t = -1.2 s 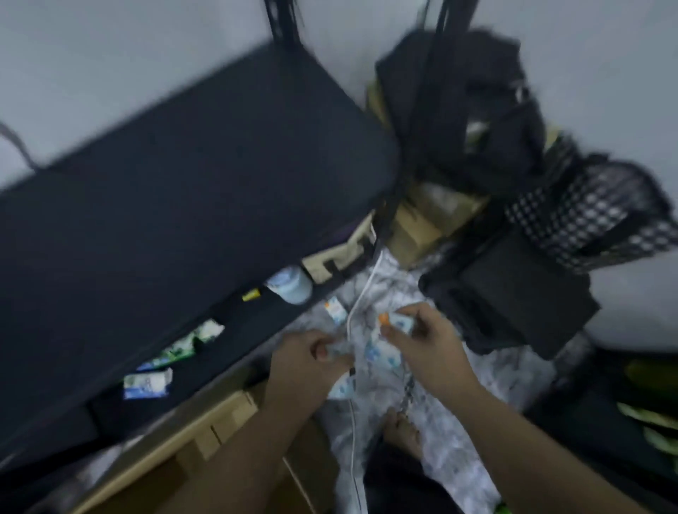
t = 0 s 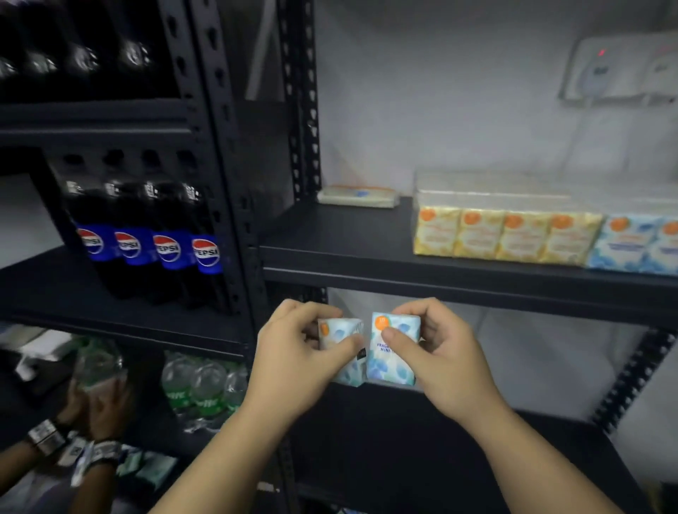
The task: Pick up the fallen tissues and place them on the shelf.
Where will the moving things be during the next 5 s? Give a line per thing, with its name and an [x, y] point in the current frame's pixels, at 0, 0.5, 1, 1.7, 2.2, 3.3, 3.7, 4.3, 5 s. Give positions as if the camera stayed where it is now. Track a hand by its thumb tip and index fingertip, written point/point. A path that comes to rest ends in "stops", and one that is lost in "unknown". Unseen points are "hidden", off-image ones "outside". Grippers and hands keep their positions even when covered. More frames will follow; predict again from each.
blue and white pocket tissue pack: [342, 351] [310, 233] [321, 241] [321, 235] [333, 232] [344, 206] [336, 207] stops
blue and white pocket tissue pack: [393, 349] [364, 228] [361, 236] [354, 237] [356, 233] [365, 206] stops
left hand: [359, 341]/[345, 321] [321, 214]/[297, 203] [321, 221]/[318, 226] [324, 239]/[324, 214] [348, 236]/[351, 225] [362, 215]/[357, 191] [407, 333]/[404, 279] outside outside
right hand: [386, 335]/[396, 322] [354, 209]/[366, 202] [340, 224]/[358, 204] [323, 241]/[336, 216] [405, 186]/[420, 179] [414, 186]/[432, 182] [448, 301]/[462, 263] outside outside

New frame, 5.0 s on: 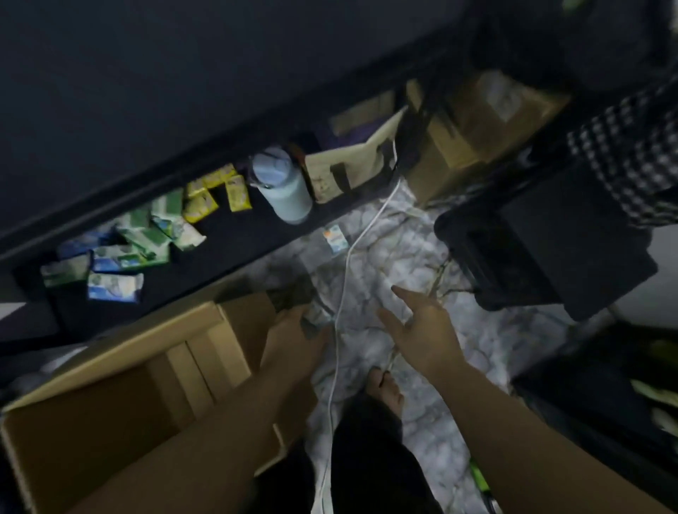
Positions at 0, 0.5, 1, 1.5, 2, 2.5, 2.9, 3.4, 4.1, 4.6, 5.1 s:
blue and white pocket tissue pack: [317, 315] [317, 315] [326, 300] [333, 316] hidden hidden hidden hidden hidden hidden hidden
blue and white pocket tissue pack: [336, 238] [336, 238] [343, 242] [386, 275] hidden hidden hidden hidden hidden hidden hidden
right hand: [379, 313]/[390, 296] [342, 253]/[352, 249] [333, 251]/[343, 248] [370, 293]/[380, 289] unknown

